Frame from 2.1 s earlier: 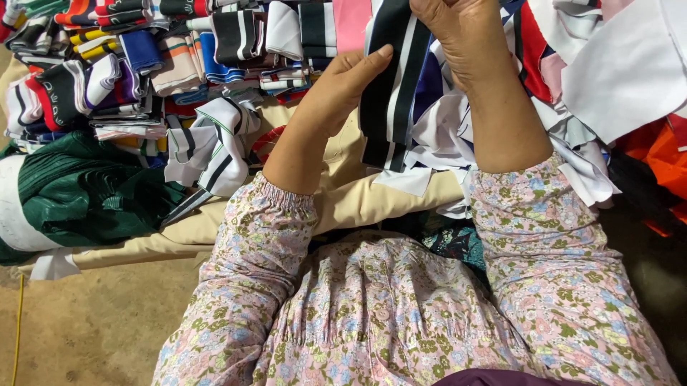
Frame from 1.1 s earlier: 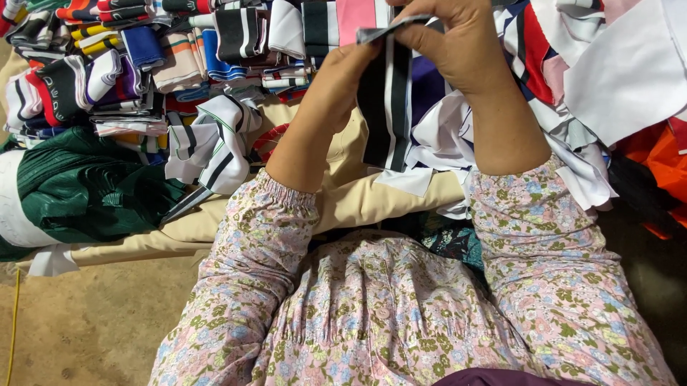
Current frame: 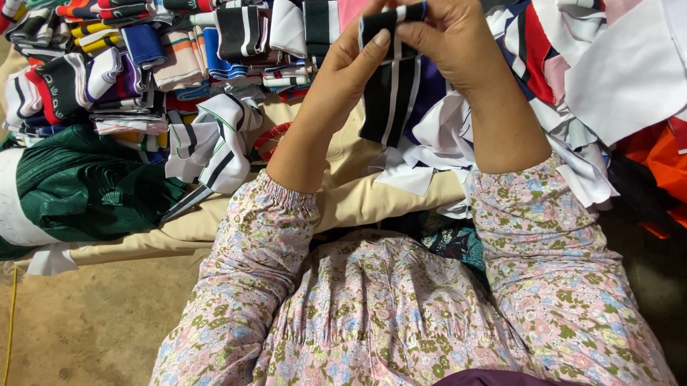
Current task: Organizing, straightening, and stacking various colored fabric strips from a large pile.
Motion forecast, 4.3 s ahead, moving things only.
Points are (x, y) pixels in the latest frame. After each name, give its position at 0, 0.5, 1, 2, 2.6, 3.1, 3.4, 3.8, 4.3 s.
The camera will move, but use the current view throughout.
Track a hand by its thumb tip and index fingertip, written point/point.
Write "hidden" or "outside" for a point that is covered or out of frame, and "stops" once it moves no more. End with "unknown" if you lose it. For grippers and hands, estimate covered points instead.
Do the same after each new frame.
black fabric strip with white stripes: (393, 66) (398, 61) (392, 59) (376, 47) (398, 50) (376, 53) (374, 49) (368, 31) (369, 32)
left hand: (386, 37)/outside (400, 53)/(403, 71) (394, 39)/(349, 72) (362, 25)/(376, 18) (394, 57)/(403, 68) (353, 31)/(381, 43) (352, 27)/(376, 30) (359, 32)/(365, 14) (361, 37)/(365, 12)

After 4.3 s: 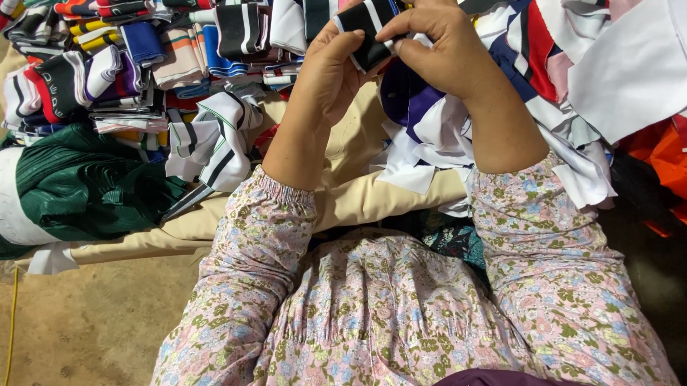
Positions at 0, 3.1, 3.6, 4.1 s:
black fabric strip with white stripes: (370, 30) (316, 12) (328, 10) (307, 8)
left hand: (362, 35)/(366, 9) (348, 44)/(352, 8) (330, 26)/outside (351, 37)/outside

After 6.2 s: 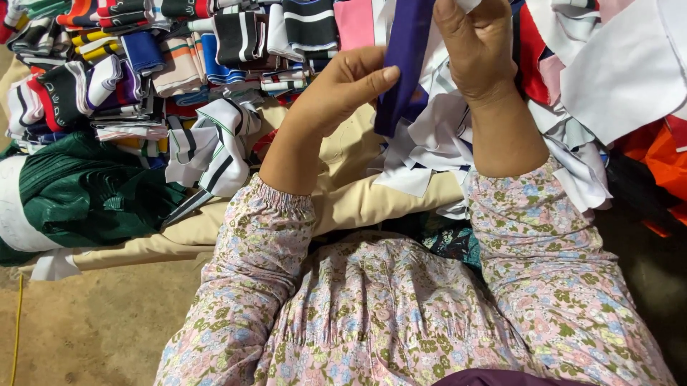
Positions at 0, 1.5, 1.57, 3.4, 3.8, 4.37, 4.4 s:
purple and white fabric strip: (411, 62) (371, 75) (371, 79) (348, 29) (362, 41) (372, 44) (372, 44)
left hand: (398, 76)/(417, 70) (334, 13)/(369, 11) (337, 15)/(373, 14) (276, 45)/(321, 25) (341, 46)/(348, 32) (365, 54)/(384, 31) (367, 57)/(385, 35)
right hand: outside/(449, 27) (371, 55)/(390, 13) (369, 50)/(387, 18) unknown

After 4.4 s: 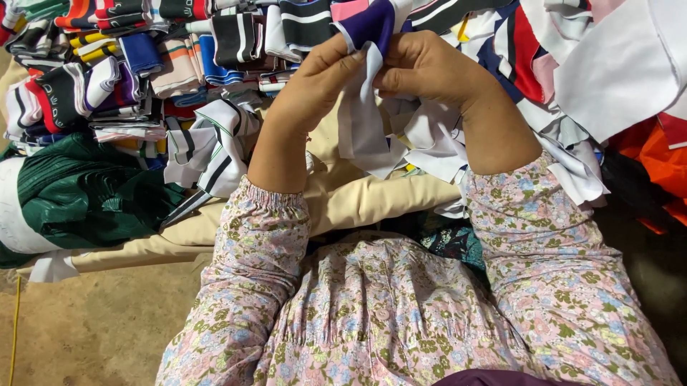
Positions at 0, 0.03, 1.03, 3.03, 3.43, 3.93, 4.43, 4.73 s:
purple and white fabric strip: (370, 45) (371, 45) (372, 61) (374, 59) (365, 56) (398, 71) (375, 130) (374, 131)
left hand: (364, 55)/(382, 32) (365, 57)/(384, 37) (366, 36)/(368, 49) (344, 29)/(352, 46) (342, 27)/(352, 42) (354, 41)/(402, 38) (372, 56)/(381, 49) (388, 70)/(396, 34)
right hand: (376, 80)/(364, 71) (376, 81)/(367, 73) (382, 63)/(362, 8) (411, 61)/(365, 20) (396, 61)/(357, 48) (398, 31)/(400, 21) (404, 11)/(394, 32) (393, 22)/(387, 44)

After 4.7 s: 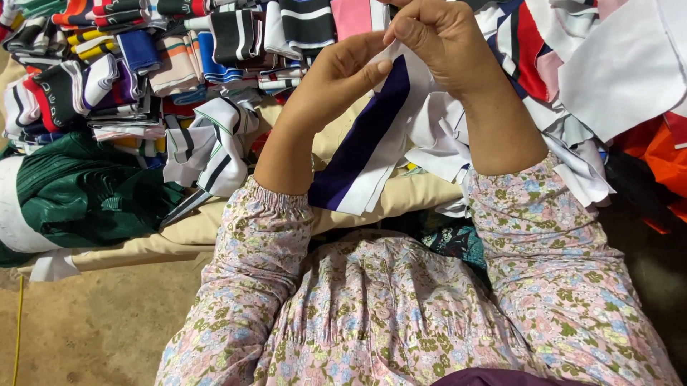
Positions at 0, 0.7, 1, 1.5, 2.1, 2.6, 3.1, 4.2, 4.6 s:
purple and white fabric strip: (375, 131) (371, 159) (370, 156) (372, 139) (374, 120) (378, 106) (379, 106) (384, 104) (373, 105)
left hand: (389, 69)/(396, 33) (394, 137)/(355, 132) (389, 134)/(374, 142) (384, 98)/(404, 85) (368, 41)/(380, 32) (364, 33)/(373, 16) (368, 41)/outside (392, 61)/(396, 76) (367, 43)/(366, 62)
right hand: (394, 21)/(388, 43) (408, 22)/(410, 33) (406, 89)/(398, 66) (395, 31)/(409, 52) (406, 9)/(402, 33) (392, 31)/(387, 16) (395, 23)/(389, 17) (410, 3)/outside (389, 34)/(379, 23)

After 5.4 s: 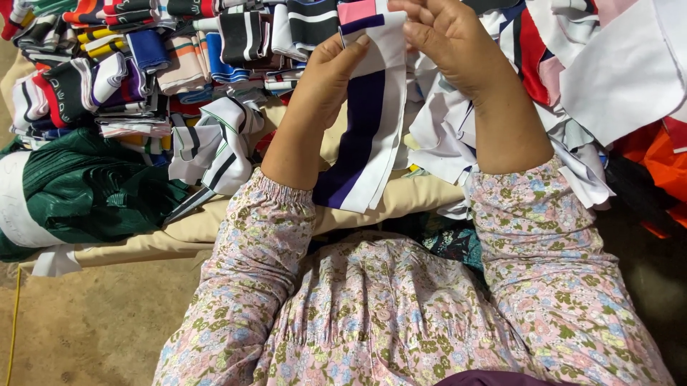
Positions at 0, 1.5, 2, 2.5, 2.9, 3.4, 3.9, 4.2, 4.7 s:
purple and white fabric strip: (372, 109) (367, 94) (383, 88) (382, 89) (380, 84) (376, 94) (370, 88) (376, 86) (392, 83)
left hand: (368, 40)/(379, 35) (364, 35)/(378, 32) (387, 56)/(364, 69) (381, 50)/(371, 70) (391, 55)/(359, 74) (377, 49)/(374, 58) (359, 40)/(368, 25) (370, 36)/(378, 5) (391, 60)/(380, 71)
right hand: (402, 29)/(385, 4) (400, 33)/(388, 22) (419, 18)/(424, 2) (402, 24)/(400, 22) (429, 36)/(415, 5) (394, 45)/(387, 30) (401, 36)/(378, 18) (390, 47)/(383, 37) (429, 5)/(427, 4)

